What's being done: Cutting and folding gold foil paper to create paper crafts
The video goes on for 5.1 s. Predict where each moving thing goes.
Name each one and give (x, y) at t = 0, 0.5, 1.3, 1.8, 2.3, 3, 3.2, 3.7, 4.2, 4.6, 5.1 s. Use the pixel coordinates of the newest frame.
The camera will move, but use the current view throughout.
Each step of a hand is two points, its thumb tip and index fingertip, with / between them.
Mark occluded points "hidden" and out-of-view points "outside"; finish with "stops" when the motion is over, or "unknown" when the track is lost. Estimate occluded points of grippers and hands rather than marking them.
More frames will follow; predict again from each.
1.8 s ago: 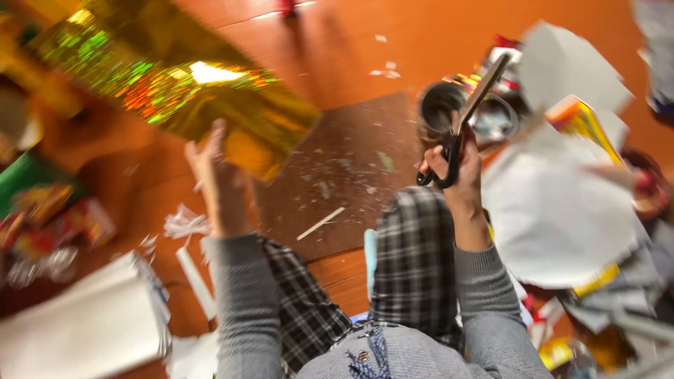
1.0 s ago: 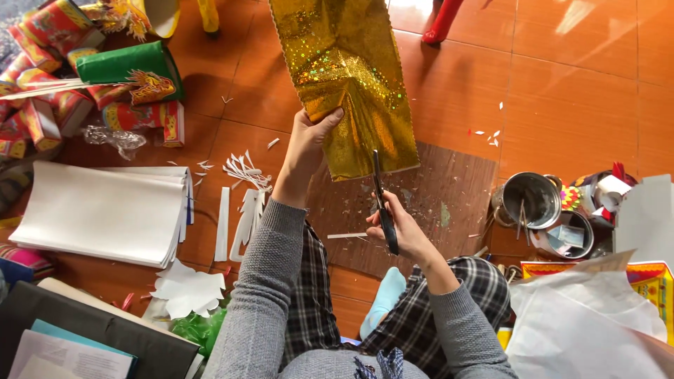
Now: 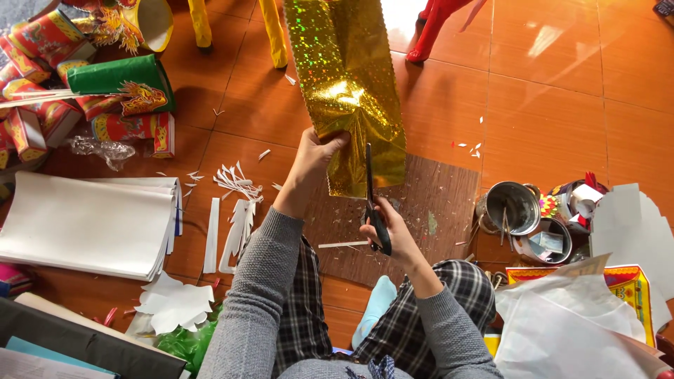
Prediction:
black-handled scissors: (374, 206) (388, 201) (384, 204) (387, 201) (401, 198) (391, 204) (391, 203) (395, 200) (406, 193) (413, 206) (401, 213)
gold foil paper sheet: (350, 97) (375, 106) (359, 114) (368, 124) (387, 135) (364, 137) (366, 142) (366, 160) (371, 176) (347, 174) (336, 192)
left hand: (356, 137)/(349, 128) (373, 159)/(366, 141) (353, 139)/(341, 122) (361, 146)/(348, 125) (369, 157)/(358, 122) (358, 136)/(339, 96) (368, 150)/(354, 120) (372, 161)/(363, 144) (372, 153)/(370, 149) (360, 154)/(361, 153) (356, 183)/(352, 185)
right hand: (357, 230)/(364, 196) (364, 222)/(371, 188) (362, 229)/(368, 197) (362, 226)/(371, 196) (369, 219)/(380, 184) (367, 230)/(377, 200) (363, 231)/(374, 194) (366, 223)/(375, 192) (370, 211)/(380, 185) (379, 233)/(391, 191) (376, 245)/(384, 203)

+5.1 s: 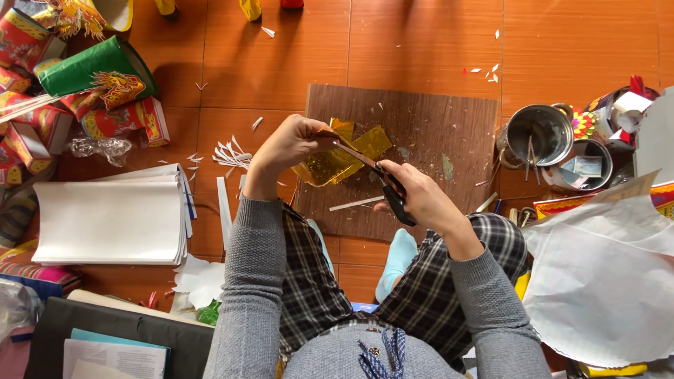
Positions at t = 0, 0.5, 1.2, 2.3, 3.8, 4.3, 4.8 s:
black-handled scissors: (383, 181) (331, 170) (408, 163) (425, 169) stops
gold foil paper sheet: (321, 160) (296, 158) (246, 213) (338, 253) (405, 286) (395, 292) (390, 239)
gold foil paper strip: (366, 145) (366, 145) (366, 145) (442, 130) (515, 290) (484, 296) (521, 263)
left hand: (341, 146)/(338, 149) (301, 144)/(296, 151) (161, 158)/(173, 196) (398, 280)/(395, 266) (513, 279)/(492, 241) (487, 309)/(492, 313) (451, 271)/(473, 279)
right hand: (377, 208)/(379, 162) (338, 196)/(330, 142) (406, 157)/(424, 150) (480, 136)/(477, 105) (527, 366)/(533, 346) (473, 323)/(472, 320) (633, 318)/(596, 261)

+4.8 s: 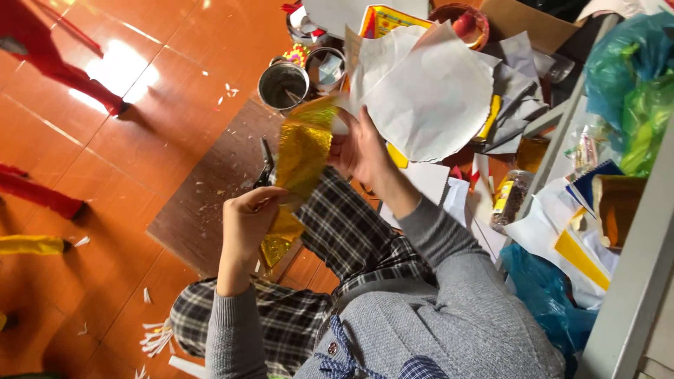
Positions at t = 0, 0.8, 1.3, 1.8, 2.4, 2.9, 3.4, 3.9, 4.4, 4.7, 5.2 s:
gold foil paper sheet: (278, 240) (278, 240) (278, 240) (235, 232) (181, 230) (188, 217) (201, 325) (326, 270) (291, 328) (164, 277) (158, 206)
gold foil paper strip: (303, 153) (352, 153) hidden hidden hidden hidden hidden hidden hidden hidden hidden
left hand: (278, 205)/(287, 193) (263, 196)/(265, 182) (212, 184)/(217, 177) (207, 199)/(208, 189) (124, 212)/(115, 203) (179, 212)/(173, 202) (123, 243)/(128, 237) (110, 285)/(94, 267) (115, 325)/(75, 294) (97, 280)/(75, 246) (110, 220)/(114, 207)
right hand: (365, 103)/(333, 103) (372, 72)/(370, 65) outside outside (159, 218)/(156, 218) (151, 193)/(147, 191) (208, 103)/(215, 93) (186, 106)/(232, 113) (188, 114)/(235, 131) (164, 166)/(161, 181) (179, 213)/(156, 203)

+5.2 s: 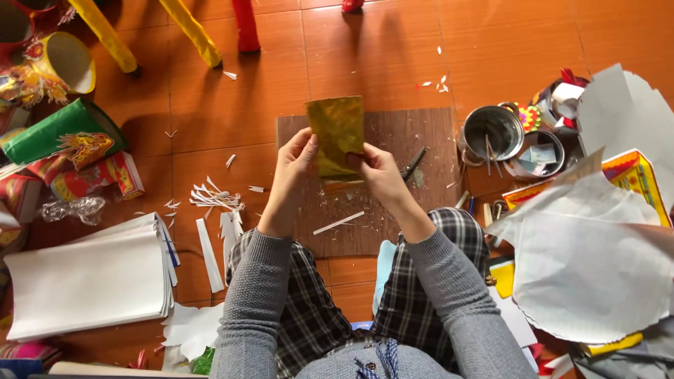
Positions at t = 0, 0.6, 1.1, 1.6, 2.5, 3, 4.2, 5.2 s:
gold foil paper sheet: (337, 139) (349, 144) (347, 142) (344, 140) (342, 156) (348, 169) (371, 137) (361, 147)
left hand: (319, 133)/(327, 123) (333, 142)/(347, 135) (333, 147)/(347, 137) (330, 146)/(335, 147) (334, 148)/(333, 146) (343, 156)/(345, 150) (293, 139)/(290, 132) (291, 161)/(289, 150)
right hand: (348, 164)/(343, 140) (333, 164)/(346, 145) (340, 154)/(347, 144) (349, 152)/(348, 153) (373, 146)/(362, 137) (368, 147)/(370, 138) (448, 126)/(453, 127) (443, 134)/(444, 141)

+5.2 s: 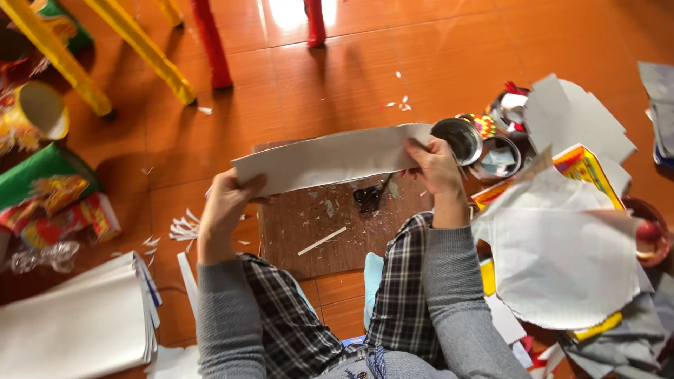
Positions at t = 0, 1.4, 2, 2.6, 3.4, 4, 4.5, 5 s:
gold foil paper sheet: (332, 160) (360, 204) (346, 189) (342, 197) (343, 204) (343, 209) (327, 197) (344, 178)
left hand: (268, 178)/(265, 169) (366, 208)/(373, 209) (352, 192)/(350, 173) (345, 184)/(357, 182) (346, 183)/(361, 181) (355, 187)/(357, 200) (333, 183)/(344, 184) (346, 194)/(351, 191)
right hand: (404, 142)/(407, 148) (406, 171)/(393, 165) (337, 166)/(343, 163) (337, 167)/(342, 163) (337, 171)/(342, 170) (363, 141)/(366, 145) (355, 151)/(350, 152) (341, 158)/(349, 167)

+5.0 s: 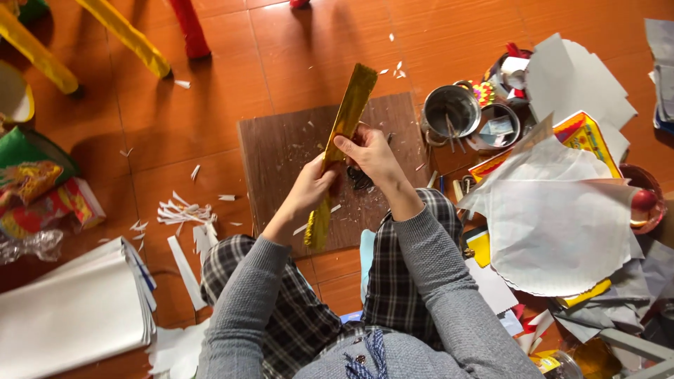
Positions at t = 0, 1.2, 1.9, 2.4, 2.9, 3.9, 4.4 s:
black-handled scissors: (363, 175) (363, 175) (363, 175) (363, 175) (363, 175) (372, 165) (311, 121)
gold foil paper sheet: (337, 156) (384, 108) (397, 93) (249, 124) (232, 165) (249, 157) (277, 170)
left hand: (340, 173)/(345, 170) (354, 177)/(348, 198) (326, 179)/(329, 176) (259, 122)/(265, 105) (176, 131)/(203, 127) (246, 122)/(261, 130) (290, 159)/(286, 159)
right hand: (333, 134)/(342, 144) (351, 123)/(361, 131) (355, 124)/(364, 130) (296, 180)/(291, 152) (295, 174)/(299, 184) (358, 177)/(375, 164) (323, 135)/(311, 107)

